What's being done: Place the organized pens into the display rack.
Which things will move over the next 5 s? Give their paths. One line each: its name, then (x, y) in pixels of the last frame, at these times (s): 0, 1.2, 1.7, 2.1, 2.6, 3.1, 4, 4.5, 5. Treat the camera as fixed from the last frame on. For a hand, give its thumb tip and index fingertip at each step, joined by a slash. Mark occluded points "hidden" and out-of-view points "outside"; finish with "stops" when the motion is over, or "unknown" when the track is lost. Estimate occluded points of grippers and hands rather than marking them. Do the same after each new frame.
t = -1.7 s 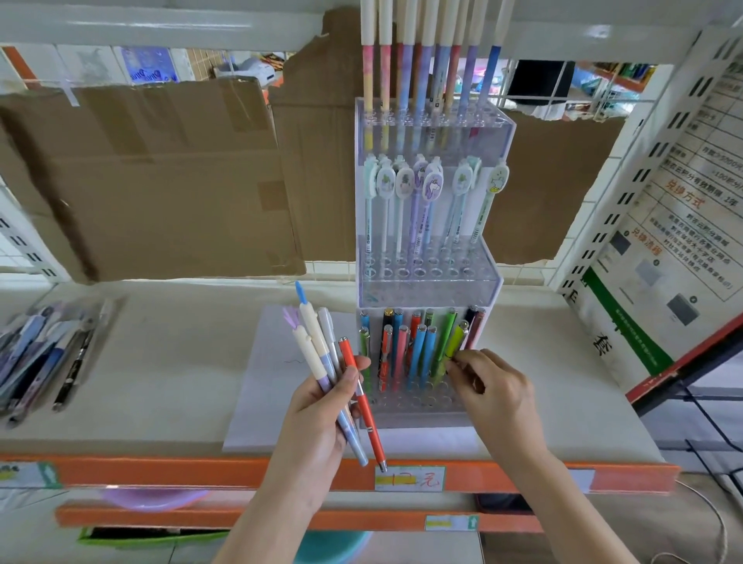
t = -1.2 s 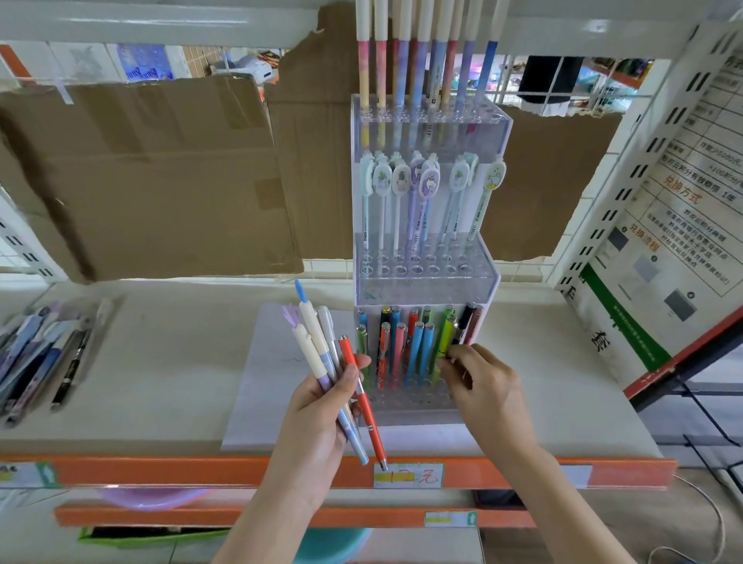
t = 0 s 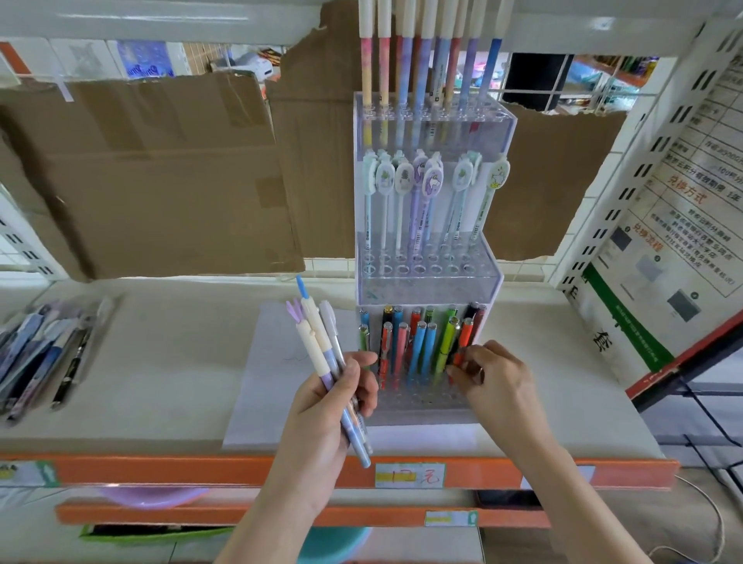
white pen with oval top: (338, 352) (340, 356) (342, 362) (364, 378) (475, 172) (455, 175) (439, 205) stops
cream pen with blue bunny ears: (329, 354) (331, 359) (334, 364) (347, 365) (312, 275) stops
cream pen with purple bunny ears: (326, 379) (330, 383) (330, 388) (341, 390) (307, 298) (311, 299) stops
left hand: (359, 366)/(377, 359) (361, 369)/(379, 364) (363, 376)/(380, 370) (371, 375)/(399, 365) (337, 283)/(355, 290) (343, 285)/(359, 289) (346, 284)/(362, 290) stops
right hand: (451, 366)/(459, 367) (459, 365)/(461, 371) (439, 380)/(446, 394) (370, 411)/(377, 418) (448, 205)/(459, 211) (436, 202)/(449, 209) (433, 227)/(435, 228) (430, 226)/(436, 233) (433, 224)/(439, 235)

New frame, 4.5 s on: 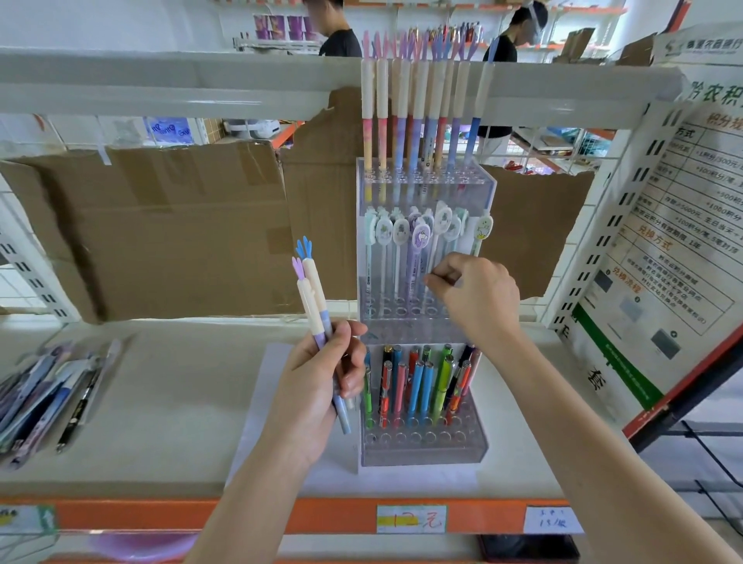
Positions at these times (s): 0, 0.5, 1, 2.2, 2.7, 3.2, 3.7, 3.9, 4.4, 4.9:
cream pen with blue bunny ears: (325, 319) (325, 320) (324, 321) (352, 328) (426, 144) (471, 76) (448, 124) (450, 124) (451, 111) hidden
cream pen with purple bunny ears: (320, 341) (320, 342) (319, 343) (343, 353) (345, 210) (313, 179) (320, 181) (326, 182) (363, 196) (516, 66)
left hand: (349, 327)/(364, 333) (351, 329)/(365, 335) (351, 329)/(365, 335) (374, 348)/(395, 356) (376, 196)/(398, 224) (352, 182)/(354, 190) (358, 187)/(361, 193) (363, 187)/(366, 193) (385, 221)/(402, 217) (422, 236)/(422, 257)
right hand: (425, 272)/(431, 278) (427, 270)/(433, 280) (426, 272)/(430, 278) (424, 269)/(436, 274) (423, 136)/(421, 164) (460, 103)/(457, 110) (442, 135)/(449, 155) (442, 137)/(450, 159) (420, 145)/(430, 184) (510, 66)/(518, 73)

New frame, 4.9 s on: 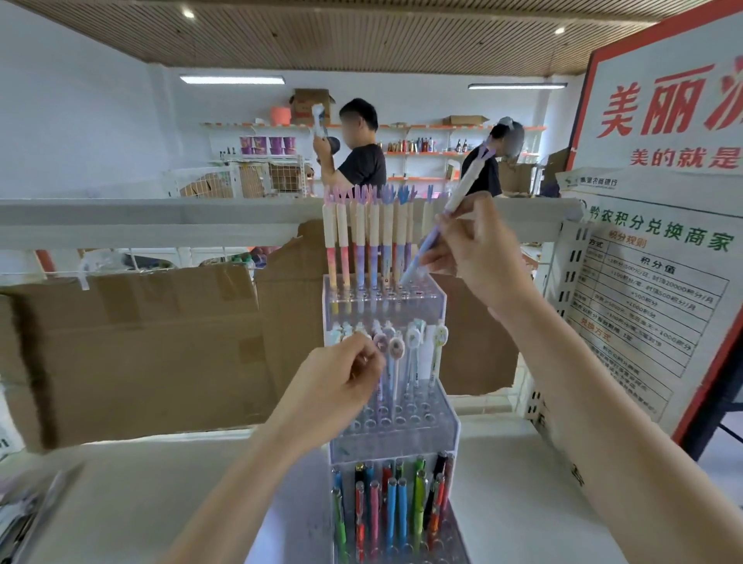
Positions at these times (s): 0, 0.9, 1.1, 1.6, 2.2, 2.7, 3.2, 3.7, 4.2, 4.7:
cream pen with purple bunny ears: (445, 216) (413, 245) (413, 246) (415, 247) hidden hidden hidden hidden hidden hidden
bunch of assorted pens: (17, 526) (17, 526) (17, 526) (17, 526) (17, 526) outside outside outside outside (92, 505)
cream, blue and pink bunny pen: hidden hidden hidden hidden hidden hidden hidden (23, 501) (115, 489) (192, 460)
black pen with white label: hidden hidden hidden hidden hidden hidden hidden hidden (151, 458) (272, 430)
left hand: (383, 354)/(384, 375) (329, 315)/(336, 298) (329, 316)/(337, 297) (331, 324)/(338, 295) (210, 507)/(212, 493) outside (23, 545)/outside (35, 515)/(8, 509) (169, 490)/(155, 476) (280, 483)/(275, 439)
right hand: (440, 216)/(447, 222) (408, 259)/(419, 273) (411, 259)/(421, 279) (413, 262)/(424, 287) (267, 488)/(267, 479) outside/(89, 547) (83, 553)/(100, 540) (94, 512)/(87, 528) (181, 488)/(132, 495) (195, 459)/(225, 428)

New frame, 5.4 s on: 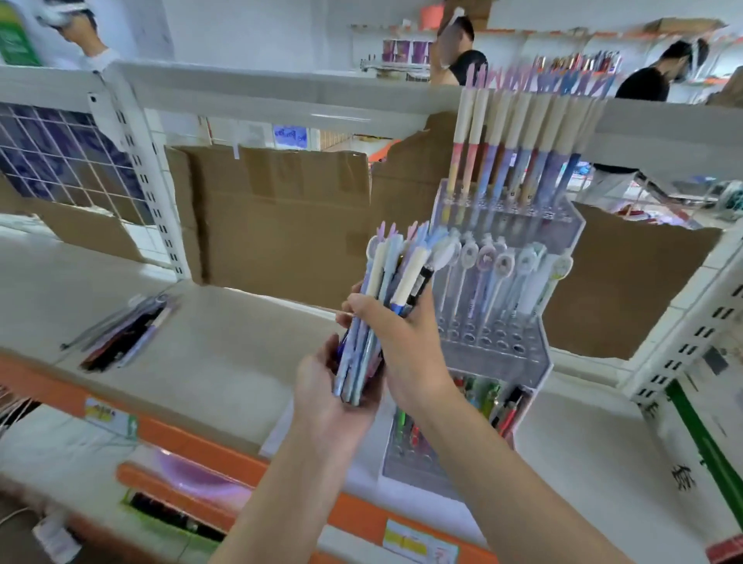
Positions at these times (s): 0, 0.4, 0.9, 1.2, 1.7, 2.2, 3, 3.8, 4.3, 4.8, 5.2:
bunch of assorted pens: (377, 312) (367, 279) (369, 259) (370, 275) (363, 231) (387, 160) (383, 162) (328, 220) (323, 317) (345, 336) (333, 335)
cream, blue and pink bunny pen: (398, 302) (384, 285) (400, 285) (415, 303) (513, 196) (607, 123) (578, 160) stops
black pen with white label: (414, 293) (400, 268) (404, 258) (406, 252) (409, 242) (425, 183) (431, 196) (415, 220) (509, 363) (529, 420) (514, 432)
clear white pen with oval top: hidden hidden hidden hidden (400, 229) (414, 168) (420, 187) (378, 225) (370, 316) (378, 333) (361, 330)
left hand: (347, 328)/(370, 322) (392, 349)/(388, 340) (409, 327)/(387, 335) (412, 331)/(398, 355) (404, 277)/(403, 298) (420, 216)/(424, 235) (423, 232)/(430, 259) (382, 264)/(394, 275) (367, 359)/(367, 371) (376, 370)/(373, 383) (358, 366)/(362, 372)
right hand: (346, 298)/(367, 267) (338, 290)/(352, 253) (382, 279)/(398, 287) (406, 296)/(417, 311) (505, 197)/(507, 204) (602, 126)/(604, 128) (580, 169)/(584, 166) (409, 219)/(411, 229) (497, 370)/(500, 383) (521, 431)/(522, 434) (511, 445)/(514, 445)

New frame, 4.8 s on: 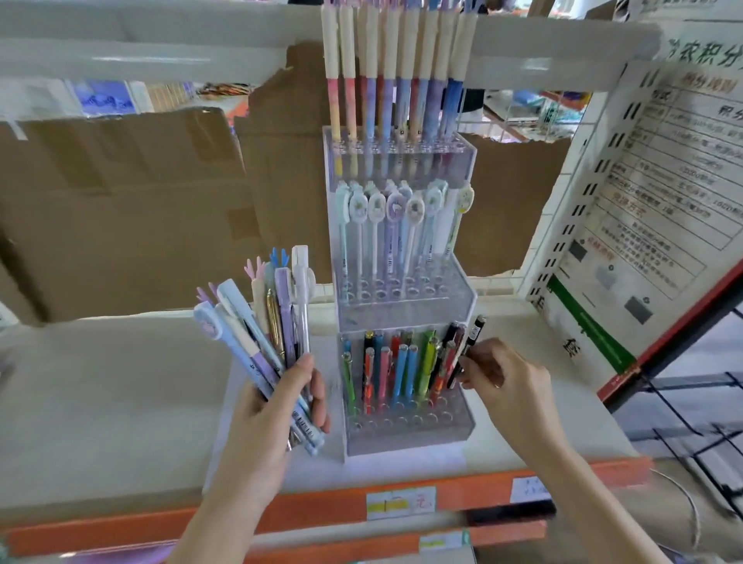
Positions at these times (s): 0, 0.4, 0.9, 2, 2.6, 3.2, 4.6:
bunch of assorted pens: (276, 351) (256, 353) (253, 355) (242, 373) (243, 376) (237, 374) (120, 443)
black pen with white label: (467, 350) (455, 365) (455, 365) (457, 365) (463, 371) (458, 371) (450, 371)
clear white pen with oval top: (304, 320) (283, 322) (280, 323) (270, 339) (270, 342) (265, 342) hidden
left hand: (314, 361)/(315, 375) (292, 363)/(298, 368) (288, 365)/(295, 373) (279, 382)/(284, 391) (281, 383)/(286, 392) (275, 384)/(280, 390) (148, 459)/(180, 450)
right hand: (462, 362)/(464, 365) (456, 377)/(458, 377) (456, 380)/(458, 379) (456, 375)/(464, 378) (459, 383)/(469, 387) (454, 386)/(467, 389) (293, 389)/(289, 363)

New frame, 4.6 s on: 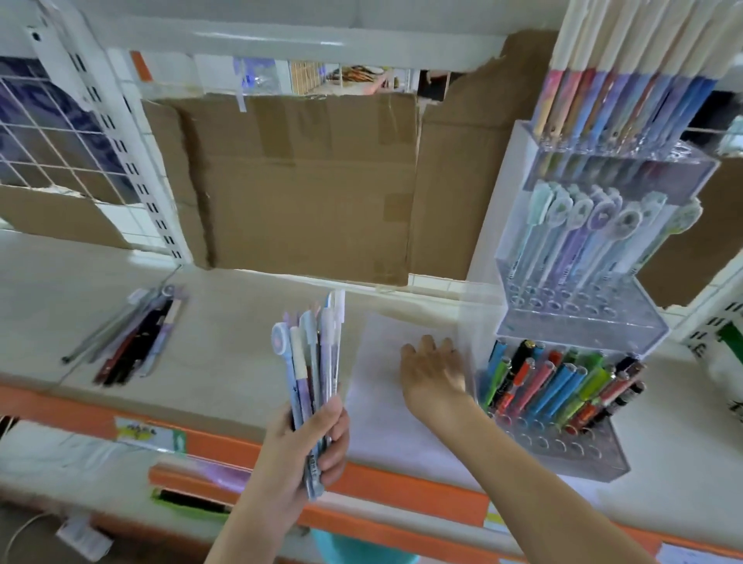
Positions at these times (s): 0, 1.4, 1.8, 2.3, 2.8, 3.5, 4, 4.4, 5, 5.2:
bunch of assorted pens: (313, 390) (359, 376) (383, 375) (380, 374) (376, 378) (401, 344) (445, 275) (486, 268) (481, 274) (480, 278)
black pen: hidden (404, 352) (497, 364) (541, 391) (516, 393) (523, 398) (528, 402) stops
clear white pen with oval top: hidden (419, 318) (427, 345) (419, 345) (415, 349) (461, 312) (671, 214) (667, 229) (616, 257) (616, 258)
left hand: (353, 412)/(345, 408) (397, 387)/(398, 380) (417, 393)/(420, 386) (409, 387)/(412, 377) (408, 393)/(411, 381) (461, 383)/(443, 372) (489, 295)/(483, 304) (533, 270)/(526, 301) (526, 272)/(522, 293) (505, 281)/(514, 294)
right hand: (417, 376)/(413, 350) (396, 349)/(411, 323) (489, 349)/(534, 315) (538, 385)/(569, 358) (506, 394)/(525, 367) (474, 335)/(465, 332) (657, 217)/(649, 231) (658, 232)/(651, 239) (607, 264)/(601, 270) (610, 270)/(604, 275)

